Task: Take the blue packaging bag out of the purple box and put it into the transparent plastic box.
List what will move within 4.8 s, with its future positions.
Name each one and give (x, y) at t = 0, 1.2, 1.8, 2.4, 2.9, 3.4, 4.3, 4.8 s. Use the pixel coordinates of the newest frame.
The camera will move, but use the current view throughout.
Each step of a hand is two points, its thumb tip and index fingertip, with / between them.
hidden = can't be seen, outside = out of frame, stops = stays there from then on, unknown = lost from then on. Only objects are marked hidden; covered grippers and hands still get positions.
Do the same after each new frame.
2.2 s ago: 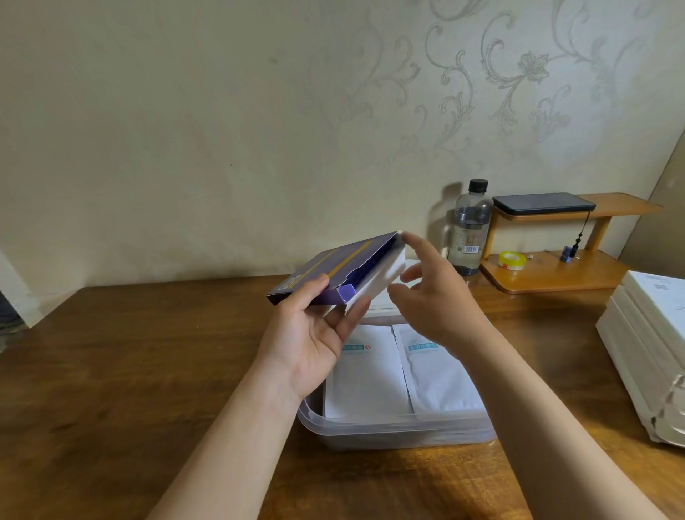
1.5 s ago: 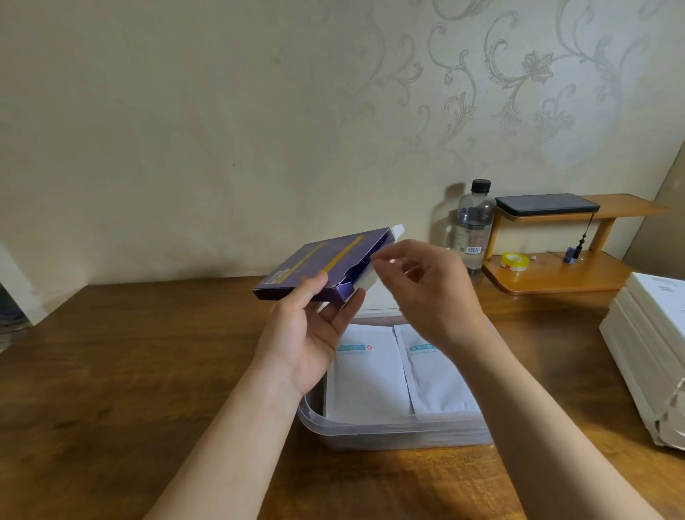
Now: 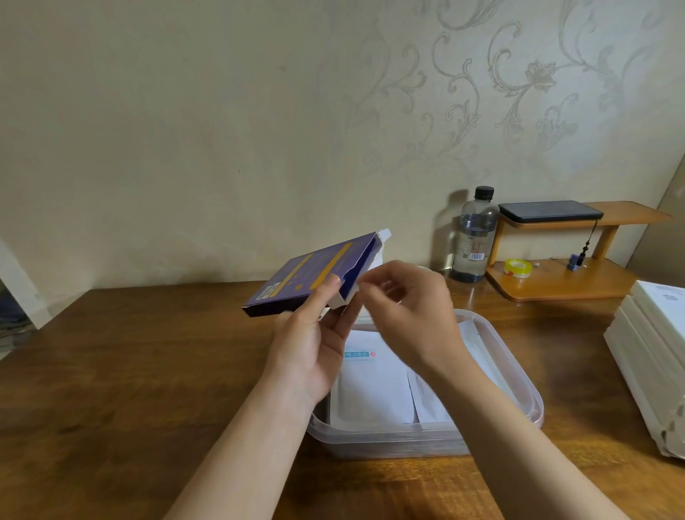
purple cardboard box: (314, 274) (344, 278) (325, 275) (308, 278) (300, 277) (285, 275) (299, 277) (300, 278)
blue packaging bag: hidden (396, 297) (387, 281) (403, 269) (436, 311) (396, 333) (412, 381) (409, 380)
left hand: (344, 281)/(345, 274) (378, 304)/(371, 284) (362, 300)/(352, 285) (342, 297)/(334, 294) (333, 294)/(323, 295) (326, 290)/(308, 286) (336, 294)/(320, 290) (335, 293)/(317, 288)
right hand: (364, 287)/(357, 287) (389, 292)/(393, 290) (388, 271)/(393, 273) (443, 237)/(463, 247) (459, 229)/(465, 256) (445, 300)/(442, 296) (387, 412)/(376, 348) (382, 410)/(374, 347)

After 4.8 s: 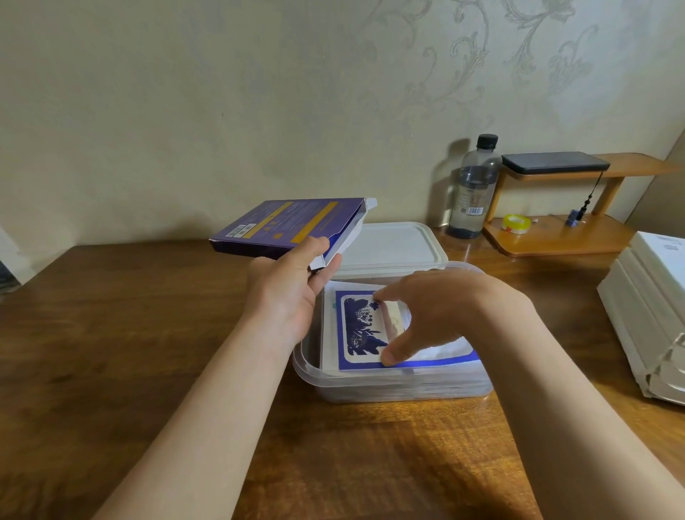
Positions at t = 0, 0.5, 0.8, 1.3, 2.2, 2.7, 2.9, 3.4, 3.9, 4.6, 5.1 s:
purple cardboard box: (291, 226) (293, 226) (294, 226) (309, 227) (336, 223) (300, 220) (280, 222) (278, 221) (266, 231) (278, 224) (282, 222)
blue packaging bag: hidden hidden hidden hidden (385, 244) (369, 237) (362, 237) (374, 224) (392, 215) (410, 310) (401, 327)
left hand: (327, 242)/(309, 238) (329, 243)/(309, 235) (332, 246)/(318, 240) (330, 235)/(328, 233) (370, 247)/(359, 228) (337, 242)/(323, 231) (324, 240)/(308, 235) (322, 240)/(308, 235) (308, 238)/(295, 240) (324, 243)/(305, 235) (327, 243)/(307, 233)
right hand: (375, 357)/(368, 298) (376, 361)/(368, 301) (374, 364)/(369, 306) (373, 234)/(370, 237) (383, 234)/(384, 235) (390, 224)/(396, 240) (417, 215)/(415, 228) (378, 234)/(366, 226) (429, 188)/(423, 199) (430, 283)/(443, 280) (365, 356)/(352, 286)

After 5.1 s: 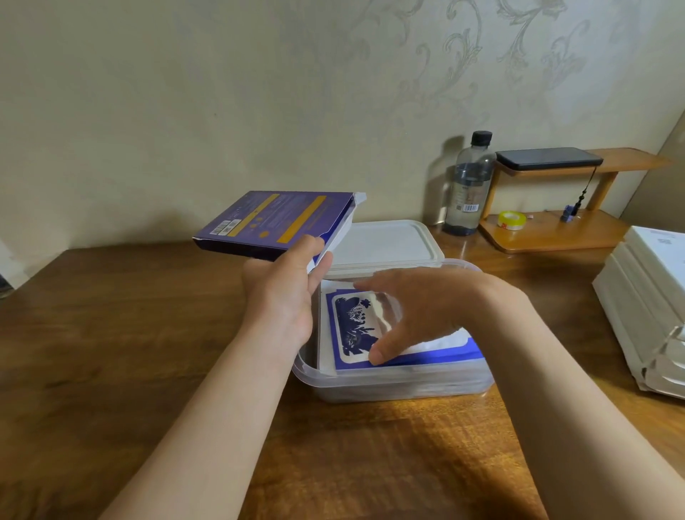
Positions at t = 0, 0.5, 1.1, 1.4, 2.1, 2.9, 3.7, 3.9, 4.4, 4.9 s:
purple cardboard box: (277, 222) (279, 219) (280, 219) (280, 217) (283, 214) (300, 226) (292, 223) (269, 224) (284, 229) (260, 228)
blue packaging bag: hidden hidden hidden hidden hidden hidden (348, 233) (349, 231) (354, 252) (381, 225)
left hand: (323, 242)/(302, 233) (325, 241)/(303, 232) (328, 245)/(306, 233) (330, 246)/(310, 234) (330, 244)/(304, 237) (331, 236)/(324, 237) (333, 245)/(321, 246) (317, 238)/(301, 243) (334, 243)/(310, 246) (312, 239)/(299, 245)
right hand: (362, 355)/(349, 285) (366, 345)/(362, 288) (379, 360)/(353, 285) (377, 348)/(354, 283) (377, 337)/(353, 294) (364, 233)/(358, 237) (334, 227)/(343, 234) (354, 219)/(366, 241) (368, 270)/(351, 236) (441, 215)/(430, 202)

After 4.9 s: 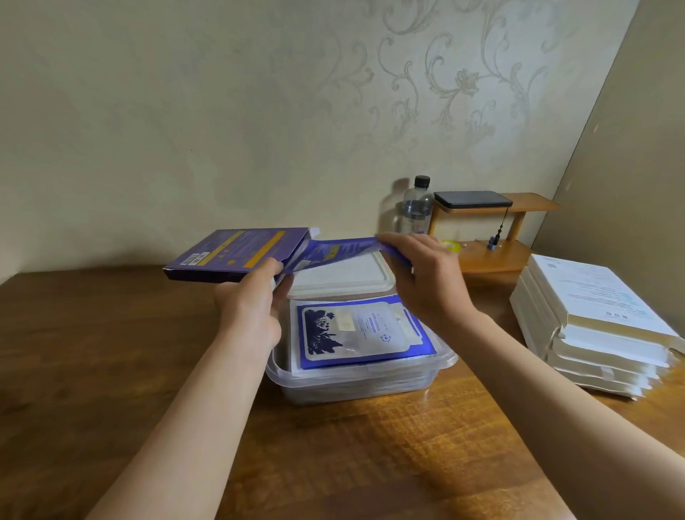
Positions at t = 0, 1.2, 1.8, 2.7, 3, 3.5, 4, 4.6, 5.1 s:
purple cardboard box: (239, 253) (246, 250) (249, 250) (248, 248) (248, 248) (249, 248) (251, 248) (252, 249) (267, 250)
blue packaging bag: (342, 252) (354, 328) (355, 329) (360, 330) (359, 329) (359, 329) (353, 330) (354, 331) (346, 330)
left hand: (285, 263)/(272, 268) (294, 270)/(274, 264) (293, 269)/(272, 265) (290, 267)/(269, 263) (290, 265)/(268, 263) (289, 265)/(267, 263) (289, 266)/(267, 262) (289, 266)/(269, 262) (297, 265)/(288, 268)
right hand: (388, 245)/(380, 234) (322, 329)/(322, 301) (322, 334)/(312, 305) (332, 326)/(318, 296) (347, 343)/(329, 306) (348, 341)/(331, 304) (309, 341)/(300, 302) (308, 342)/(299, 310) (331, 250)/(321, 251)

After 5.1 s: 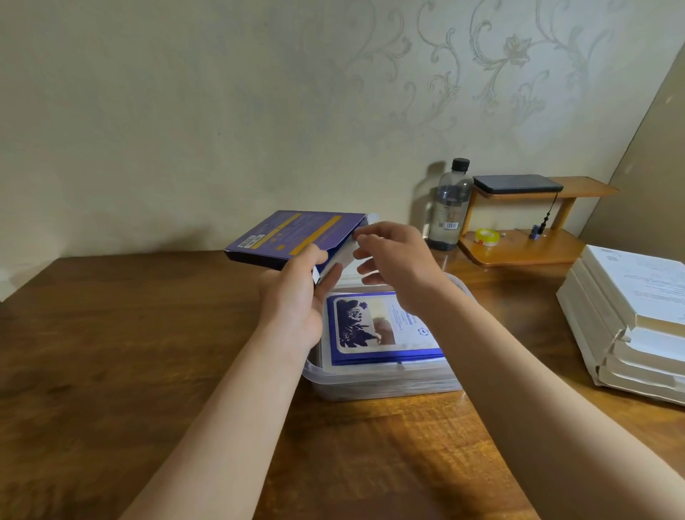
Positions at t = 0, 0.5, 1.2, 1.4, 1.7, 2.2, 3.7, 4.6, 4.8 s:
purple cardboard box: (296, 238) (297, 231) (272, 236) (280, 241) (287, 241) (272, 242) (267, 237) (271, 234) (271, 234)
blue packaging bag: hidden hidden (341, 252) (346, 255) (355, 251) (369, 239) (392, 314) (392, 322) (392, 321)
left hand: (328, 254)/(318, 257) (332, 260)/(324, 252) (317, 252)/(291, 250) (326, 256)/(305, 257) (331, 261)/(317, 254) (319, 259)/(306, 255) (316, 254)/(287, 253) stops
right hand: (364, 239)/(353, 240) (340, 239)/(342, 242) (375, 258)/(362, 228) (362, 262)/(354, 256) (363, 261)/(354, 259) (427, 225)/(423, 223) (422, 303)/(438, 279) (350, 321)/(341, 293) (348, 336)/(337, 295)

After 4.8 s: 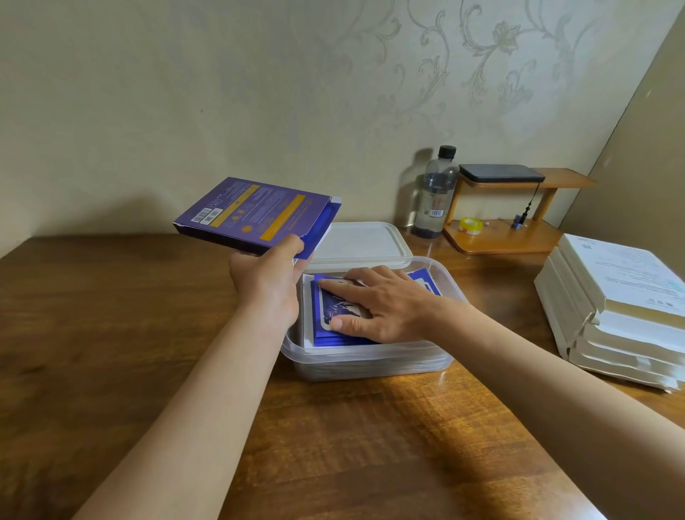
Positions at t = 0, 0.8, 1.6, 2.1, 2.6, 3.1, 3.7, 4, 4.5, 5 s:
purple cardboard box: (255, 214) (254, 211) (254, 212) (255, 213) (256, 213) (256, 213) (255, 211) (248, 211) (236, 213) (238, 209)
blue packaging bag: (320, 228) (321, 229) (321, 229) (320, 228) (320, 229) (322, 228) (330, 234) (331, 237) (337, 224) (381, 281)
right hand: (331, 317)/(321, 278) (366, 324)/(347, 280) (328, 303)/(328, 262) (320, 323)/(316, 278) (320, 318)/(312, 282) (325, 287)/(325, 271) (350, 236)/(350, 244) (384, 232)/(379, 216) (384, 223)/(374, 214) (412, 253)/(407, 252)

